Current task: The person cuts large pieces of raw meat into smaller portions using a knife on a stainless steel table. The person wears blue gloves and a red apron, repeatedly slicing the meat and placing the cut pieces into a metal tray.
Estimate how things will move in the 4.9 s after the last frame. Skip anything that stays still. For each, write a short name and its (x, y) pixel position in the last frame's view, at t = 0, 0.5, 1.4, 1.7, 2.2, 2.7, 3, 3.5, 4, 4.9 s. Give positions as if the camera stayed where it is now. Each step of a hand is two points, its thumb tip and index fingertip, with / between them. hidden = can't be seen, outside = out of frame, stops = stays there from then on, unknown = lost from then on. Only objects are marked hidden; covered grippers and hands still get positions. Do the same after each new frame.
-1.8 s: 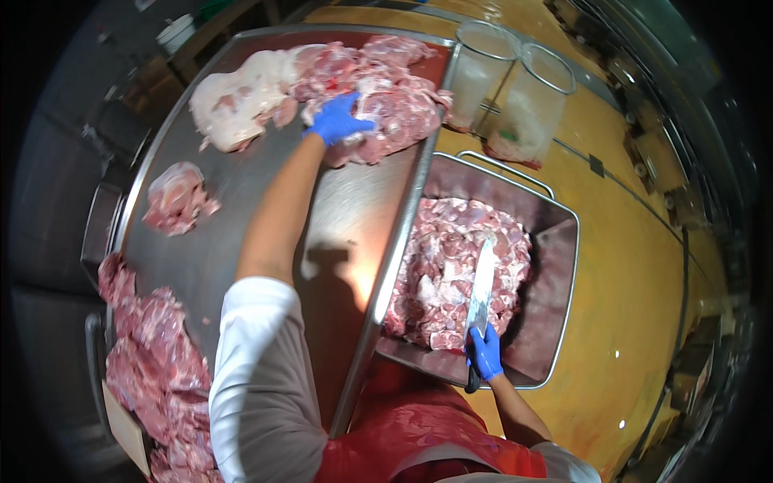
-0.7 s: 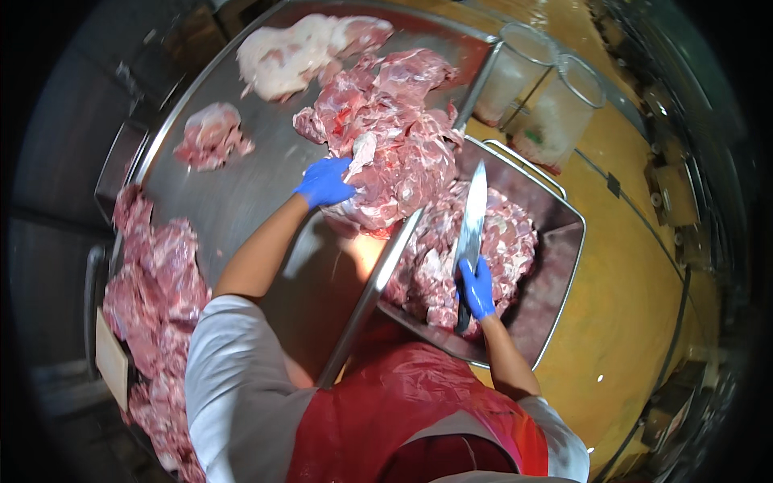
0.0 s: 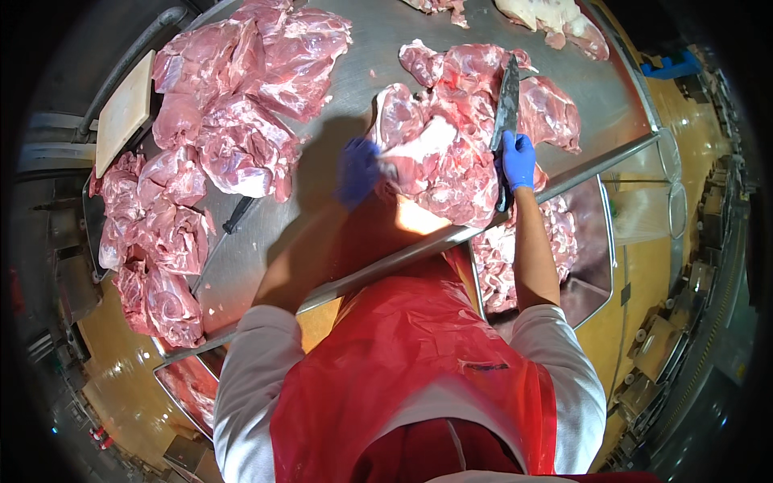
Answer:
large black-handled butcher knife: (505, 124) (499, 125) (468, 133) (388, 214) (419, 258) (427, 217) (409, 213) (657, 207) (535, 152) (549, 116)
large slab of raw meat: (465, 135) (455, 126) (444, 133) (442, 135) (447, 135) (447, 135) (447, 135) (447, 135) (472, 129) (436, 118)
strip of fatty meat trimming: (417, 147) (373, 145) (359, 195) (352, 204) (362, 190) (324, 183) (297, 162) (483, 157) hidden hidden
left hand: (374, 165)/(371, 152) (388, 190)/(378, 183) (372, 119)/(368, 117) (384, 113)/(376, 113) (324, 100)/(320, 104) (274, 101)/(273, 96) (204, 50)/(206, 59) (552, 314)/(564, 308) (405, 136)/(398, 105) (353, 103)/(347, 74)
right hand: (501, 130)/(502, 143) (498, 130)/(498, 144) (456, 134)/(463, 121) (388, 191)/(401, 148) (431, 284)/(423, 237) (432, 216)/(411, 180) (427, 214)/(402, 182) (642, 221)/(662, 198) (525, 168)/(528, 163) (550, 107)/(547, 108)

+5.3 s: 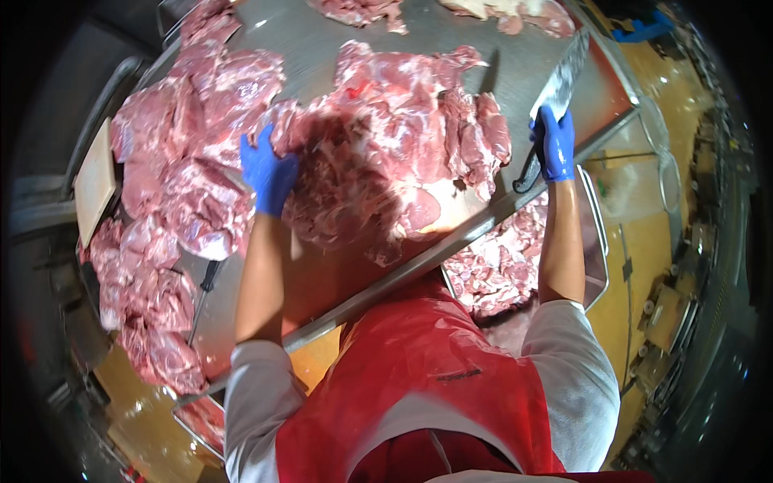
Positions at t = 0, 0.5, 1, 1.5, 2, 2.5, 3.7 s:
large black-handled butcher knife: (550, 109) (535, 149) (502, 126) (417, 81) (388, 79) (361, 117) (475, 102)
large slab of raw meat: (380, 145) (399, 136) (408, 126) (364, 139) (350, 156) (341, 154) (359, 139)
left hand: (293, 149)/(278, 122) (464, 132)/(453, 115) (422, 120)/(416, 118) (337, 102)/(343, 99) (320, 183)/(309, 164) (333, 182)/(328, 176) (394, 129)/(388, 112)
right hand: (536, 109)/(534, 109) (532, 140)/(528, 139) (490, 122)/(486, 119) (406, 104)/(411, 102) (379, 100)/(393, 95) (363, 145)/(365, 126) (466, 114)/(467, 105)

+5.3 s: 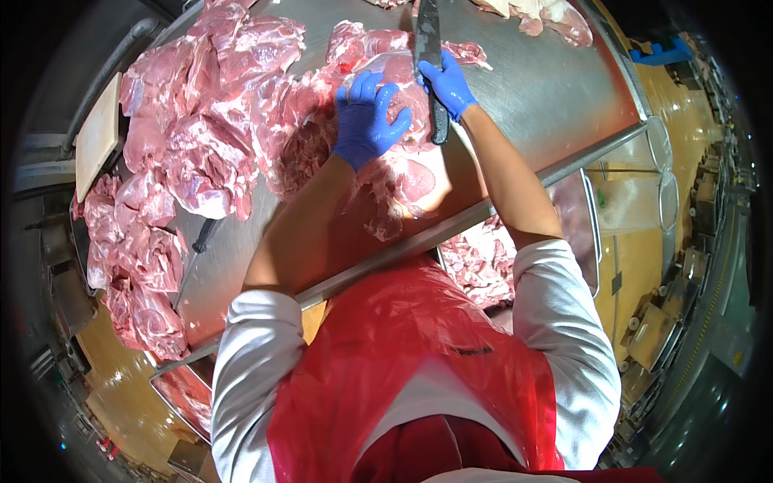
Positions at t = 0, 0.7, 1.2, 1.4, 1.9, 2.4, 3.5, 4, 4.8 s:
large black-handled butcher knife: (429, 58) (438, 67) (373, 157) (345, 103) (381, 154) hidden (388, 160) (351, 130) (477, 228)
large slab of raw meat: (368, 121) (367, 127) (371, 120) (377, 101) (380, 126) (379, 112) (381, 118) (387, 102) (390, 121)
cut portion of raw meat: hidden hidden hidden hidden hidden hidden (321, 142) (302, 156) (311, 181)
left hand: (407, 104)/(396, 84) (371, 95)/(374, 85) (392, 85)/(376, 85) (395, 88)/(376, 87) (396, 95)/(388, 82) (403, 89)/(385, 82) (355, 183)/(349, 157) (316, 192)/(319, 183) (413, 212)/(417, 191)
right hand: (417, 62)/(420, 58) (427, 68)/(433, 59) (383, 183)/(380, 145) (351, 123)/(343, 79) (393, 175)/(379, 136) (360, 133)/(351, 107) (410, 204)/(399, 168) (358, 155)/(356, 118) (476, 255)/(481, 252)

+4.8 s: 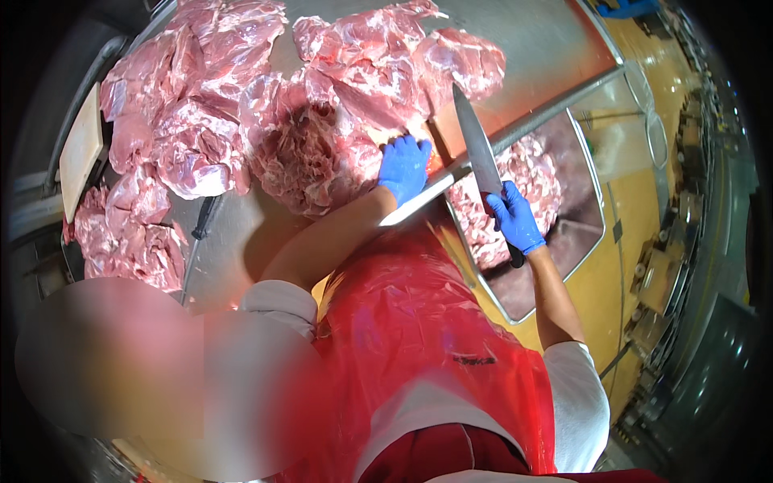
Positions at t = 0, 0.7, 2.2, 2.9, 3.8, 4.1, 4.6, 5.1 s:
large black-handled butcher knife: (486, 171) (415, 145) (437, 71) (451, 78) (473, 37) (521, 53) (461, 105) (540, 91)
large slab of raw meat: (386, 78) (409, 64) (399, 72) (393, 94) (404, 76) (415, 71) (418, 58) (434, 75)
cut portion of raw meat: (312, 147) (335, 143) (348, 118) stops
left hand: (419, 166)/(420, 145) (409, 186)/(396, 180) (326, 90)/(323, 93) (345, 29)/(348, 25) (396, 131)/(399, 105) (387, 117)/(373, 87) (396, 113)/(395, 97) (415, 35)/(417, 17)
right hand: (489, 198)/(493, 196) (436, 170)/(426, 159) (432, 72)/(433, 76) (446, 80)/(446, 85) (470, 31)/(459, 37) (517, 40)/(510, 46) (460, 106)/(452, 111) (543, 80)/(533, 84)

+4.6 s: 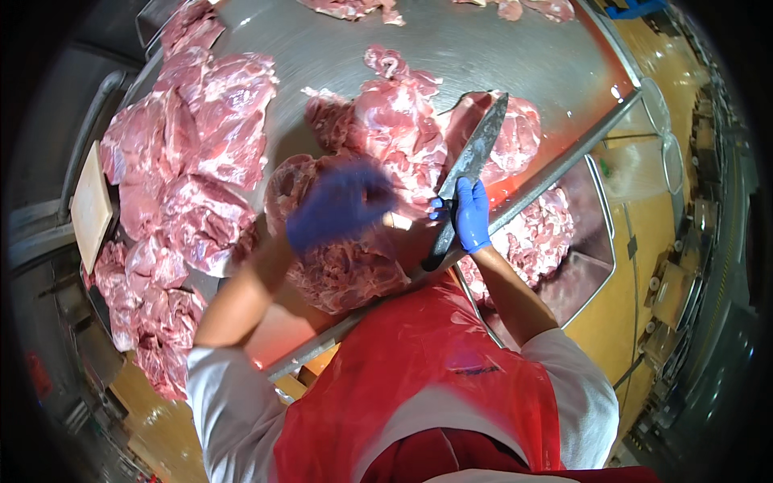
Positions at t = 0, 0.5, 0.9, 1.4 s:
large black-handled butcher knife: (464, 175) (551, 136) (475, 107) (505, 171)
large slab of raw meat: (413, 139) (433, 144) (401, 154) (392, 159)
left hand: (393, 210)/(391, 189) (409, 97)/(410, 75) (384, 215)/(385, 171) (358, 215)/(365, 175)
right hand: (462, 178)/(454, 182) (553, 124)/(542, 127) (473, 96)/(463, 101) (505, 168)/(498, 169)

